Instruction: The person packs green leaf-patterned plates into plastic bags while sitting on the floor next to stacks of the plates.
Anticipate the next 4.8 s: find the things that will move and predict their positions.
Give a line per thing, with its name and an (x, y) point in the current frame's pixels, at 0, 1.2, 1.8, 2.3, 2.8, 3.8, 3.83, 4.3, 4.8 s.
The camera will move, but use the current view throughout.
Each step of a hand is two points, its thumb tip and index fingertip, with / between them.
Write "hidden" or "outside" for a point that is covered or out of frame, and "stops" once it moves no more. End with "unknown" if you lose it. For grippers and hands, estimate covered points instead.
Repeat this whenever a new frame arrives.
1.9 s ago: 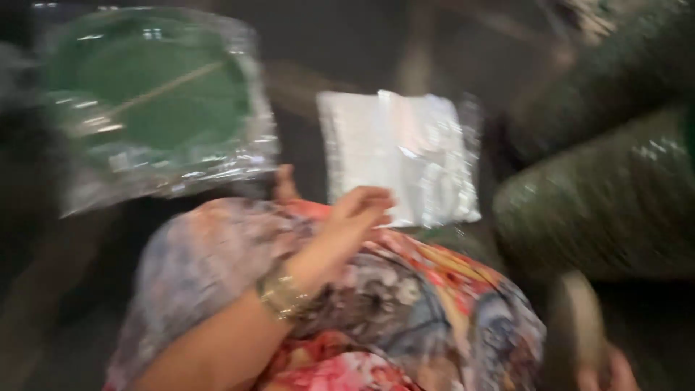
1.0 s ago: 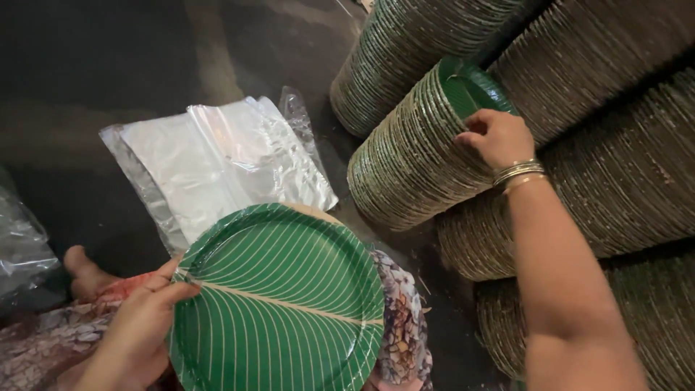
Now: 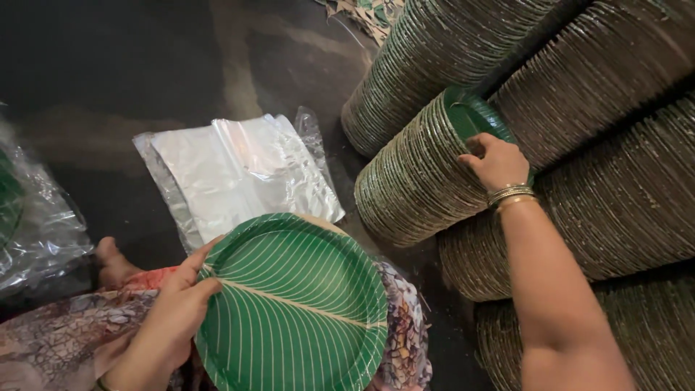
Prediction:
bunch of green leaf-patterned plates: (293, 306) (291, 302) (309, 276) (324, 301) (368, 306) (369, 310) (371, 310) (375, 308) (381, 312)
left hand: (222, 284)/(229, 241) (218, 288)/(236, 248) (220, 287)/(237, 233) (248, 351)/(266, 268) outside/(343, 322) outside/(340, 321) outside/(341, 321) outside/(340, 324) outside/(345, 335)
right hand: (460, 158)/(472, 144) (456, 154)/(464, 138) (299, 349)/(297, 304) (365, 309)/(389, 271) (380, 320)/(398, 307) (383, 304)/(412, 311) (385, 301)/(412, 311) (394, 297)/(408, 298) (391, 295)/(402, 301)

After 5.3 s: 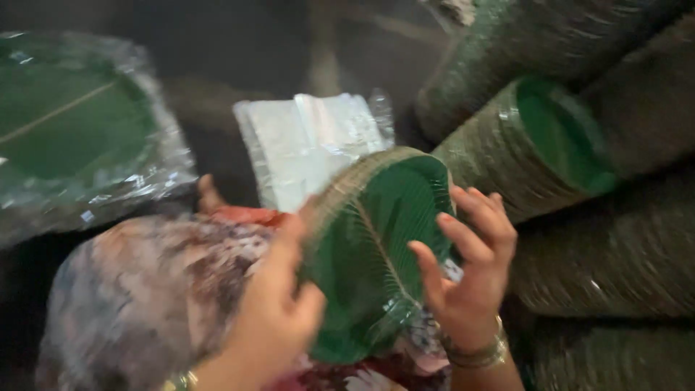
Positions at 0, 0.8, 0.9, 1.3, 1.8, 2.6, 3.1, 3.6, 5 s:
bunch of green leaf-patterned plates: (376, 252) (77, 294) stops
clear plastic bag: hidden hidden hidden (320, 149) (324, 156) (328, 159) (314, 139) (284, 109) (268, 141)
left hand: (302, 290)/(291, 220) (251, 137)/(257, 112) (263, 111)/(269, 93) (265, 138)/(271, 127) (276, 146)/(283, 136) (279, 144)/(286, 136) (307, 171)/(317, 130) (322, 163)/(320, 162) (337, 164)/(330, 178)
right hand: (406, 244)/(434, 220) (329, 184)/(338, 168) (307, 198)/(319, 183) (292, 216)/(308, 202) (347, 190)/(356, 192) (321, 222)/(335, 207) (346, 169)/(341, 175) (331, 175)/(339, 162) (354, 155)/(347, 172)

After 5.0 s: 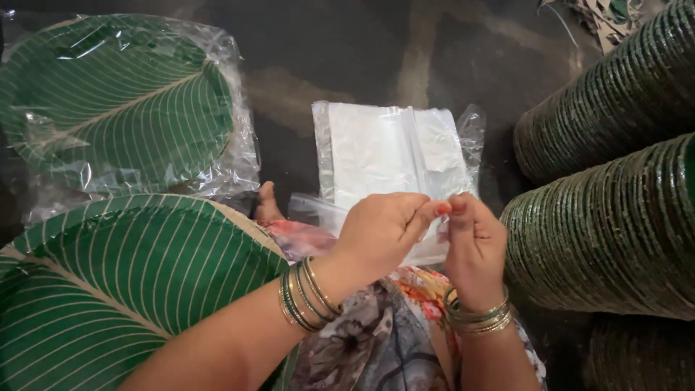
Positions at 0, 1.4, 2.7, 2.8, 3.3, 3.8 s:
clear plastic bag: (386, 226) (397, 232) (502, 164) (492, 167) (314, 131) (102, 93)
left hand: (438, 211)/(424, 224) (431, 218)/(413, 217) (353, 145)/(360, 129) (360, 149)/(370, 134) (225, 73)/(255, 57) (5, 225)/(31, 178)
right hand: (461, 202)/(446, 220) (446, 213)/(462, 188) (601, 212)/(622, 168) (585, 207)/(602, 166) (433, 176)/(431, 144) (285, 181)/(259, 157)

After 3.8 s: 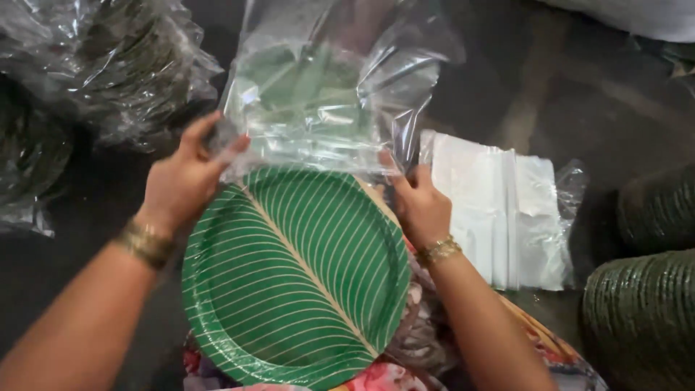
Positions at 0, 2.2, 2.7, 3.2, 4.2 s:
bunch of green leaf-patterned plates: (295, 277) (309, 107) (302, 118) (323, 129) (323, 129)
clear plastic bag: (326, 92) (310, 109) (304, 123) (329, 137) (329, 137)
bunch of green leaf-patterned plates: hidden hidden hidden outside (579, 346)
left hand: (219, 167)/(248, 139) (346, 140)/(328, 100) (336, 139)/(324, 106) (498, 250)/(520, 230) (554, 360)/(598, 288)

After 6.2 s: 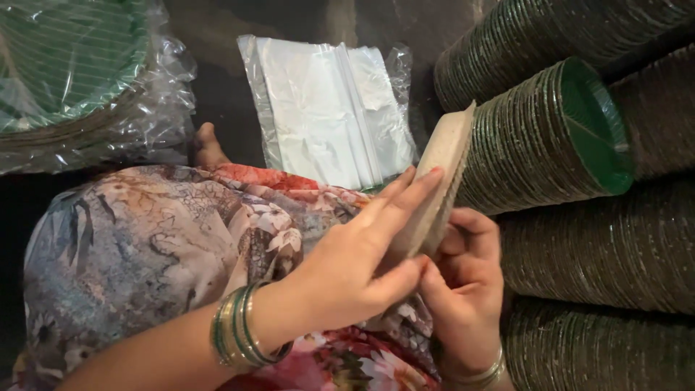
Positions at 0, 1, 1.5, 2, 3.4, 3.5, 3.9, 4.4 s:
bunch of green leaf-patterned plates: (434, 195) (347, 193) (344, 199) (368, 204) (534, 262) (537, 267) (535, 273) (505, 230)
left hand: (418, 264)/(432, 166) (305, 170)/(315, 121) (300, 175)/(308, 128) (309, 190)/(331, 138) (448, 355)/(491, 261) (449, 359)/(489, 265) (450, 368)/(484, 275) (399, 293)/(431, 211)
right hand: (428, 261)/(457, 214) (558, 189)/(566, 177) (551, 160)/(562, 160) (554, 205)/(569, 205) (529, 271)/(562, 284) (533, 273)/(557, 266) (530, 272)/(547, 278) (492, 261)/(548, 259)

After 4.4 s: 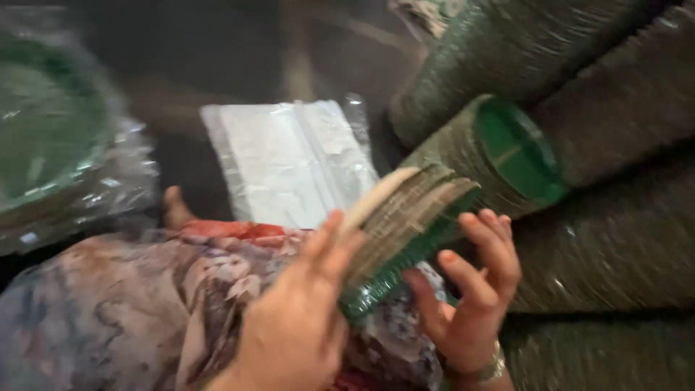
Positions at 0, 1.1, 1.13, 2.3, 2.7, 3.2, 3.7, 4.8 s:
bunch of green leaf-patterned plates: (402, 239) (6, 338) stops
clear plastic bag: (299, 165) (279, 155) (279, 156) (269, 183) (271, 181) (258, 137) (254, 177) (239, 194)
left hand: (337, 314)/(345, 234) (229, 132)/(236, 124) (228, 138)/(235, 130) (262, 169)/(259, 173) (264, 166)/(252, 174) (177, 95)/(181, 97) (276, 164)/(278, 158) (287, 173)/(283, 186)
right hand: (411, 268)/(445, 258) (271, 216)/(288, 196) (273, 217)/(290, 197) (282, 189)/(282, 172) (289, 183)/(281, 165) (264, 236)/(269, 228) (262, 177)/(297, 149) (308, 165)/(303, 178)

